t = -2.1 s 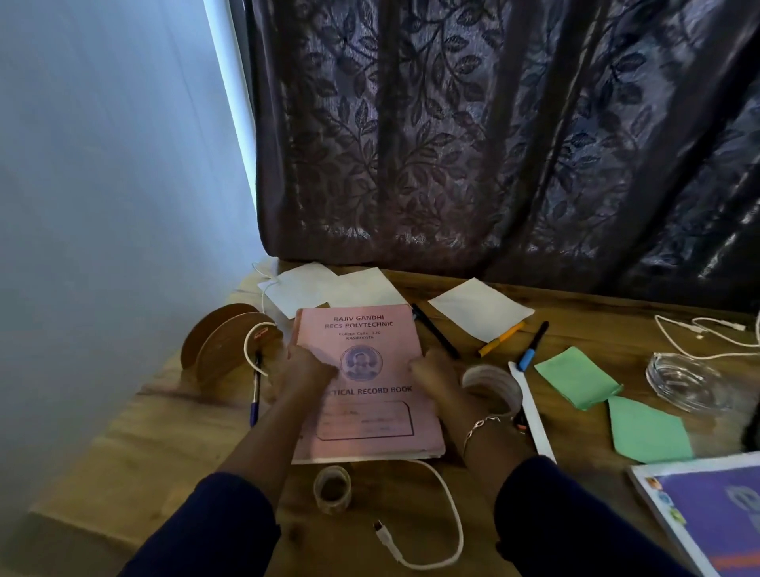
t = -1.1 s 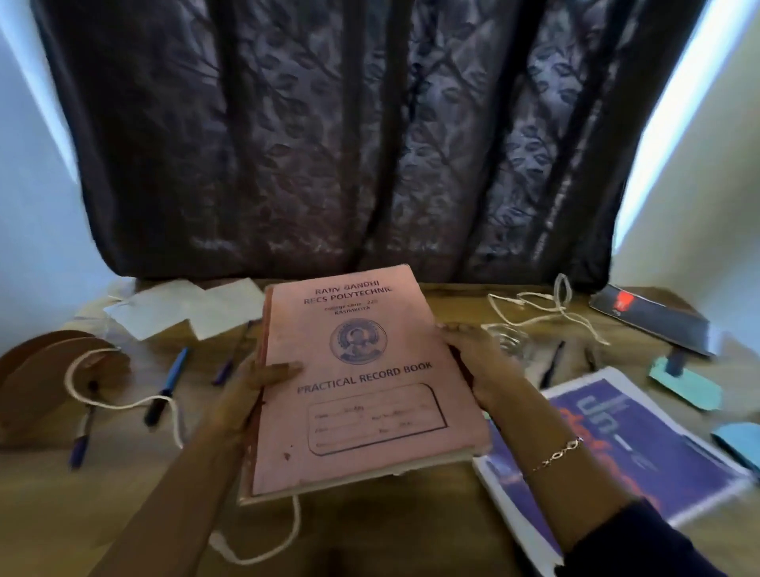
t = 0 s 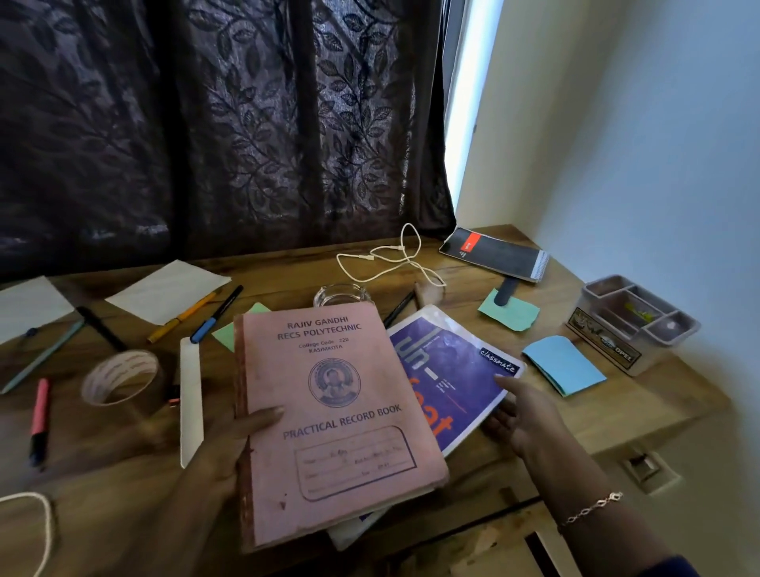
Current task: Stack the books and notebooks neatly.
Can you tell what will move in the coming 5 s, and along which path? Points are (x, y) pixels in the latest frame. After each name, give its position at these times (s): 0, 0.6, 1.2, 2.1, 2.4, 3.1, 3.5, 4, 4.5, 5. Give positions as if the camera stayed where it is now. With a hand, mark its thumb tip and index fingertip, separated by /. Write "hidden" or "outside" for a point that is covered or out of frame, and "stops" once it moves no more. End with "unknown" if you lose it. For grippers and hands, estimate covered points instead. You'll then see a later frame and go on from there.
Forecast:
pink record book: (335, 414) (301, 382) (285, 363) hidden hidden hidden hidden hidden (289, 356) (230, 357)
purple Classmate notebook: (437, 387) (446, 344) (484, 235) (368, 333) (394, 324) (411, 315) (413, 325) (496, 369) (377, 236) (364, 278)
black spiral notepad: (495, 255) (495, 255) (495, 255) (495, 255) (489, 251) (491, 255) (514, 202) (419, 346) (383, 366) (364, 380)
left hand: (289, 410)/(287, 397) (240, 376)/(244, 360) (213, 352)/(243, 334) (307, 320)/(317, 317) (348, 308)/(356, 307) (397, 289)/(379, 305) (382, 304)/(383, 307) (363, 324)/(364, 330) (347, 374)/(326, 354) (326, 422)/(279, 355)
right hand: (487, 377)/(489, 381) (521, 273)/(517, 259) (500, 84)/(496, 70) (407, 222)/(405, 236) (519, 247)/(519, 244) (527, 250)/(536, 254) (553, 208)/(554, 205) (452, 261)/(435, 253) (445, 335)/(440, 316) (419, 370)/(422, 319)

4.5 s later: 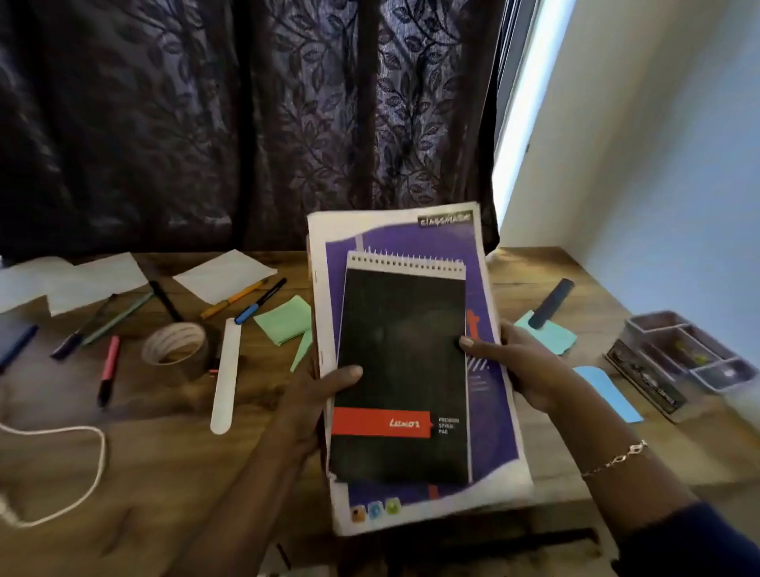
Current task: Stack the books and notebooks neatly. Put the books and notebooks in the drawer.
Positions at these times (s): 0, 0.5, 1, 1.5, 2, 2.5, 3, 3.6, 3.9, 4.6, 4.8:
pink record book: (313, 345) (261, 336) (254, 321) (322, 352) (382, 378) (434, 402) stops
purple Classmate notebook: (410, 244) (391, 282) (371, 267) (353, 286) (355, 303) stops
black spiral notepad: (401, 369) (375, 379) (364, 377) (361, 380) (359, 390) stops
wooden desk drawer: hidden hidden hidden hidden hidden hidden (527, 539) (499, 515) (514, 521) (534, 564) (539, 569)
left hand: (362, 367)/(345, 346) (331, 405)/(303, 342) (334, 373)/(275, 349) (323, 369)/(287, 367) (324, 378)/(291, 380) (334, 370)/(296, 357) (471, 557)/outside outside/(378, 562) outside outside outside
right hand: (459, 344)/(461, 328) (426, 372)/(439, 326) (402, 375)/(429, 321) (391, 363)/(420, 351) (386, 372)/(417, 364) (413, 363)/(429, 361) (506, 504)/(505, 525) (509, 550)/(509, 529) (512, 559)/(514, 546) outside outside

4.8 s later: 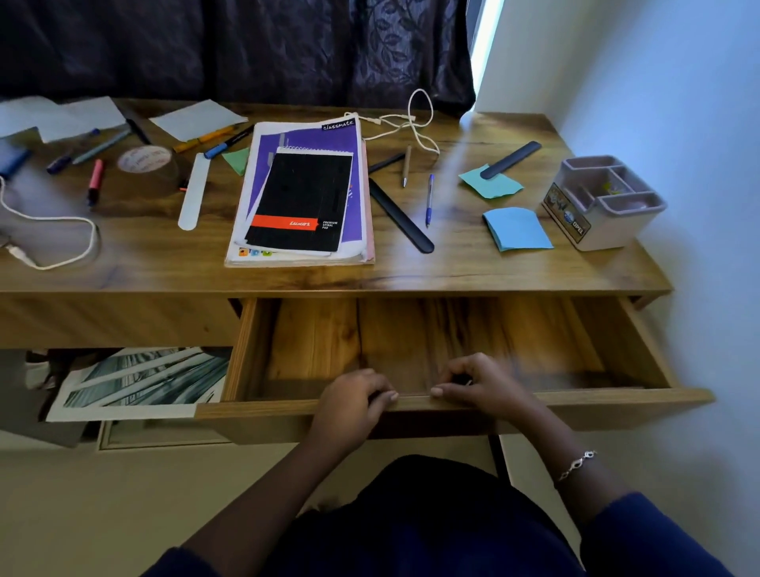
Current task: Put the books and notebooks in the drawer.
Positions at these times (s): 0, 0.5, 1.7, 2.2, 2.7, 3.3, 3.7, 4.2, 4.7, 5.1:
pink record book: (369, 220) (369, 220) (369, 220) (369, 220) (372, 236) (240, 185) (282, 200) (428, 382) (473, 385) hidden
purple Classmate notebook: (311, 140) (311, 140) (311, 140) (311, 140) (309, 139) (309, 118) (369, 121) (550, 319) (572, 344) (561, 349)
black spiral notepad: (304, 199) (304, 199) (304, 199) (304, 199) (301, 201) (310, 194) (376, 224) (597, 453) (599, 426) (580, 439)
wooden desk drawer: (449, 363) (449, 412) (452, 468) stops
left hand: (396, 382)/(398, 384) (401, 466)/(399, 466) (335, 407)/(338, 403) (268, 264)/(249, 250) (259, 201)/(245, 217) (275, 203)/(249, 210) (336, 228)/(301, 220) (519, 442)/(471, 421) (549, 423)/(496, 407) (546, 466)/(498, 429)
right hand: (428, 389)/(433, 393) (435, 437)/(452, 462) (434, 438)/(449, 464) (389, 256)/(388, 262) (350, 210)/(363, 221) (345, 208)/(379, 204) (420, 241)/(450, 231) (677, 493)/(675, 464) (653, 447)/(679, 459) (611, 457)/(644, 471)

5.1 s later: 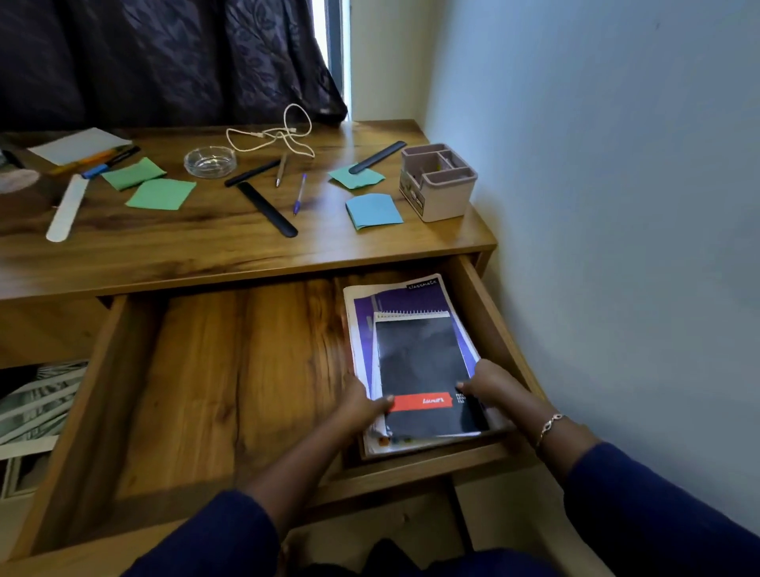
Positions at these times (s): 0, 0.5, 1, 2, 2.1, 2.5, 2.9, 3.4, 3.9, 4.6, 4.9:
purple Classmate notebook: (404, 301) (408, 302) (406, 301) (393, 313) (393, 313) (393, 313) (393, 313) hidden hidden hidden hidden
wooden desk drawer: (291, 399) (291, 399) (291, 399) (291, 399) (301, 411) (300, 407) (305, 357) (317, 314) (320, 295) stops
left hand: (396, 398)/(365, 380) (400, 414)/(363, 357) (419, 405)/(403, 385) (332, 441)/(315, 394) (326, 456)/(309, 402) (321, 474)/(317, 427) (313, 402)/(300, 335) (295, 304)/(273, 254) (275, 300)/(276, 267) (276, 259)/(259, 235) (260, 233)/(243, 209)
right hand: (451, 383)/(471, 387) (434, 394)/(458, 351) (436, 410)/(453, 359) (386, 428)/(376, 409) (369, 416)/(371, 400) (313, 474)/(330, 419) (304, 399)/(320, 340) (310, 324)/(314, 263) (315, 291)/(306, 258) (274, 255)/(279, 260) (286, 224)/(278, 223)

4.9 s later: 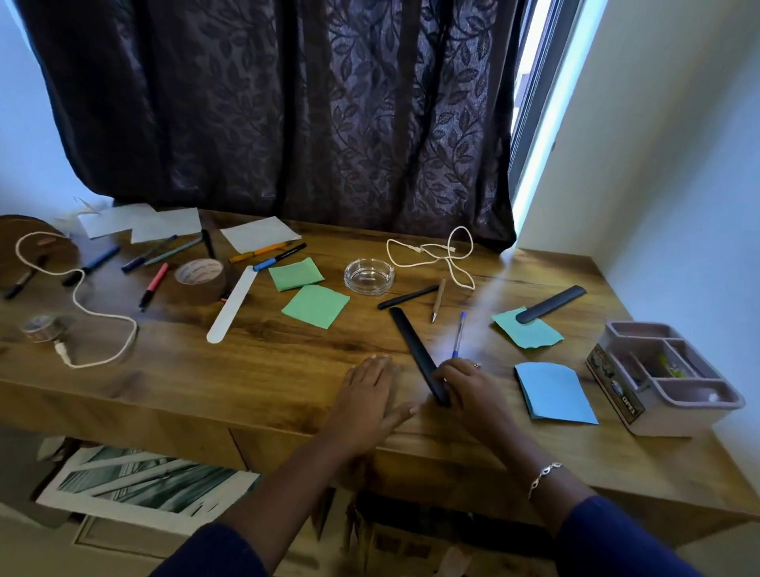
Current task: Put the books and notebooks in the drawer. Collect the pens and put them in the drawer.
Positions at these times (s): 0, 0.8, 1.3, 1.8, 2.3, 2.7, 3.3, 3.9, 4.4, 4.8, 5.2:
blue ballpoint pen: (458, 337) (455, 336) (432, 302) (461, 273) (414, 284) (380, 277) (275, 261) (250, 255) (229, 245) (156, 291) (158, 292)
brown pen: (438, 300) (438, 300) (427, 311) (423, 311) (419, 310) hidden hidden hidden hidden hidden hidden
slim black pen: (407, 296) (407, 296) (421, 285) (431, 282) (395, 282) (367, 282) hidden hidden hidden hidden hidden
orange pen: (259, 251) (259, 251) (259, 251) (259, 251) (259, 251) (259, 251) (259, 251) (243, 261) (206, 252) (173, 244) hidden
pink marker: (153, 285) (153, 285) (153, 285) (153, 285) (153, 285) (153, 285) (153, 285) (153, 285) (153, 285) (159, 299) (168, 296)
left hand: (416, 400)/(399, 356) (415, 314)/(412, 288) (409, 293)/(418, 281) (417, 282)/(416, 240) (398, 281)/(408, 269) (313, 267)/(315, 259) (225, 263)/(228, 259) (180, 257)/(174, 251) (156, 258)/(155, 272) (104, 246)/(116, 250) (114, 250)/(128, 257)
right hand: (445, 388)/(434, 382) (459, 335)/(453, 317) (442, 308)/(432, 297) (453, 285)/(460, 281) (404, 291)/(394, 291) (360, 304)/(352, 303) (296, 258)/(276, 256) (251, 258)/(245, 244) (217, 244)/(220, 234) (154, 277)/(143, 284) (160, 281)/(149, 286)

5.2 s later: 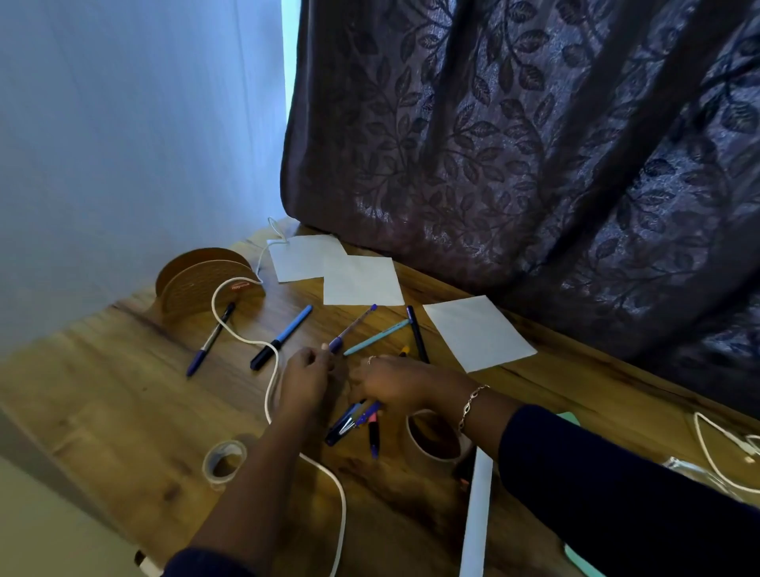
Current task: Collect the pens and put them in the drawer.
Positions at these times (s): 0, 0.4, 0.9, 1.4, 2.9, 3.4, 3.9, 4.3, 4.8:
blue ballpoint pen: (362, 416) (439, 317) (440, 318) (368, 313) (606, 467) outside outside outside outside
orange pen: hidden hidden hidden (433, 313) hidden hidden hidden outside outside
pink marker: (373, 426) (433, 326) (429, 315) hidden (569, 452) outside outside outside outside
black marker: (417, 334) (420, 344) (432, 327) hidden (562, 403) outside outside outside outside
teal pen: (378, 337) (378, 337) (378, 337) (350, 343) (525, 414) outside hidden hidden hidden
left hand: (324, 340)/(338, 356) (337, 348)/(346, 361) (341, 364)/(350, 366) (340, 365)/(350, 365) (516, 378)/(519, 369) outside outside outside outside
right hand: (369, 402)/(349, 398) (412, 320)/(417, 302) (418, 319)/(428, 308) (369, 324)/(371, 324) (531, 430)/(526, 410) outside outside outside outside

